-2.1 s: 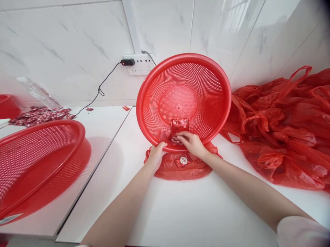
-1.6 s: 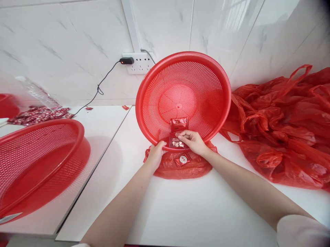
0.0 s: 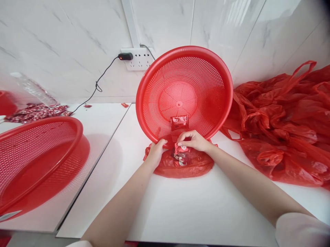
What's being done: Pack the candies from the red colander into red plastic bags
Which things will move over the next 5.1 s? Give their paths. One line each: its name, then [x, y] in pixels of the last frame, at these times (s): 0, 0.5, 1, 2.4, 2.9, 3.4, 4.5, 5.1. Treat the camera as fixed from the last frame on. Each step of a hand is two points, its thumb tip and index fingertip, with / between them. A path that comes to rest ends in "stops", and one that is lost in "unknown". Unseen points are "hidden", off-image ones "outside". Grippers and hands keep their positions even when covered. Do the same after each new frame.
round red plastic colander: [184, 99] [186, 100] [189, 102] [116, 117] stops
red and gold printed candy pouch: [179, 124] [179, 124] [181, 125] [179, 139] [173, 149] [180, 154] [183, 137] [182, 131]
small red and white wrapped candy: [181, 148] [188, 154] stops
left hand: [168, 140]/[167, 139] [170, 141]/[171, 139] [175, 141]/[175, 143] [172, 135]/[175, 146] [171, 138]/[171, 141] [177, 144]/[180, 147] [181, 144]/[178, 152] [171, 136]/[170, 142]
right hand: [179, 146]/[180, 146] [173, 139]/[181, 119] [179, 134]/[187, 116] [185, 138]/[178, 127] [180, 136]/[176, 139] [179, 145]/[181, 151] unknown

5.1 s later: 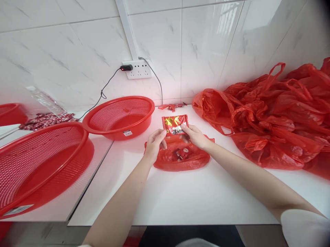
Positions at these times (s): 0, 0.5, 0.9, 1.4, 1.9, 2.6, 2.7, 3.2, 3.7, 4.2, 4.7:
red and gold printed candy pouch: [175, 126] [177, 131] [175, 133] [177, 138] [176, 139] [177, 139] [177, 139] [180, 135] [176, 135] stops
left hand: [167, 131]/[166, 137] [168, 132]/[167, 138] [167, 131]/[165, 138] [171, 134]/[166, 141] [171, 135]/[171, 137] [173, 137]/[173, 139] [173, 136]/[173, 138] [175, 137]/[174, 138] [172, 137]/[172, 139] [173, 137]/[172, 139] [172, 139]/[170, 141]
right hand: [181, 124]/[180, 135] [176, 143]/[183, 152] [172, 144]/[175, 153] [187, 122]/[184, 132] [177, 131]/[183, 135] [175, 136]/[176, 135] [175, 136]/[175, 136] [177, 129]/[178, 131] [175, 135]/[174, 133] [175, 136]/[174, 137] [173, 137]/[173, 136]

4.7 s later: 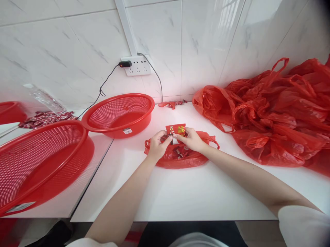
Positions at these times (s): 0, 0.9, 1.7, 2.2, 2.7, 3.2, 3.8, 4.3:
red and gold printed candy pouch: [176, 134] [174, 129] [171, 127] [170, 125] [172, 123] stops
left hand: [172, 136]/[170, 139] [172, 135]/[175, 133] [172, 135]/[174, 134] [174, 136]/[174, 134] [172, 134]/[172, 134] [170, 133]/[170, 135] [173, 135]/[173, 134] [170, 132]/[171, 132]
right hand: [173, 135]/[173, 133] [175, 133]/[174, 133] [175, 134]/[174, 140] [175, 133]/[175, 137] [176, 131]/[176, 134] [176, 132]/[173, 133] [174, 135]/[172, 135] [178, 129]/[180, 135]

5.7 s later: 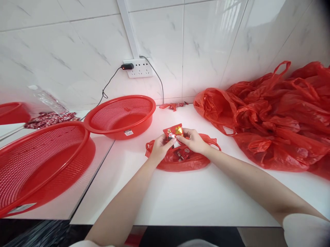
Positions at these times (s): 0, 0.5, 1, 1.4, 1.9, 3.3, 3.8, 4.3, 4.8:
red and gold printed candy pouch: [174, 136] [176, 138] [176, 138] [175, 138] [177, 139] [176, 140] [178, 139] [178, 140] [181, 138]
left hand: [176, 139]/[177, 134] [177, 140]/[177, 135] [176, 140]/[175, 135] [176, 140]/[176, 135] [178, 141]/[177, 138] [174, 138]/[172, 140] [173, 136]/[172, 136] [174, 138]/[174, 138] [174, 137]/[174, 135]
right hand: [176, 136]/[174, 136] [178, 133]/[177, 135] [177, 133]/[176, 135] [177, 135]/[177, 137] [176, 137]/[178, 138] [178, 134]/[179, 137] [178, 133]/[181, 135] [176, 138]/[177, 138] [179, 135]/[181, 136]

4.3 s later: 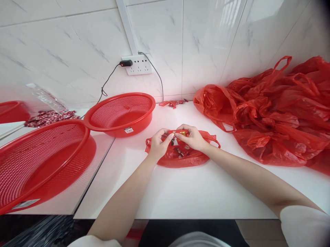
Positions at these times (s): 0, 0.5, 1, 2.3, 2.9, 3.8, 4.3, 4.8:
red and gold printed candy pouch: [177, 137] [180, 135] [179, 136] [183, 133] [178, 132] [181, 131] stops
right hand: [176, 135]/[177, 135] [178, 131]/[180, 133] [178, 133]/[181, 134] [178, 129]/[177, 128] [176, 134]/[177, 135] [177, 131]/[184, 135] [175, 133]/[175, 133] [176, 135]/[180, 138]

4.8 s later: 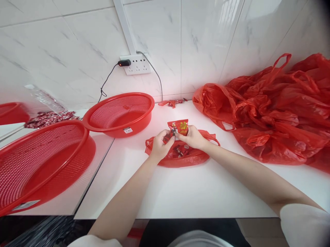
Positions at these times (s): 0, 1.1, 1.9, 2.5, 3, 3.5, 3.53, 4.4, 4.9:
red and gold printed candy pouch: [178, 130] [175, 129] [171, 125] [171, 129] [171, 127] [170, 131] [170, 131] [171, 139] [172, 136]
left hand: [174, 137]/[174, 137] [175, 138]/[175, 134] [175, 136]/[175, 132] [177, 138]/[177, 134] [175, 138]/[175, 134] [174, 135]/[173, 131] [174, 135]/[174, 131] [173, 135]/[172, 136] [141, 123]/[141, 120]
right hand: [175, 135]/[179, 137] [175, 134]/[174, 132] [177, 132]/[174, 133] [175, 134]/[171, 132] [175, 131]/[173, 132] [175, 132]/[177, 136] [175, 132]/[177, 137] [174, 134]/[178, 138] [175, 133]/[181, 136]

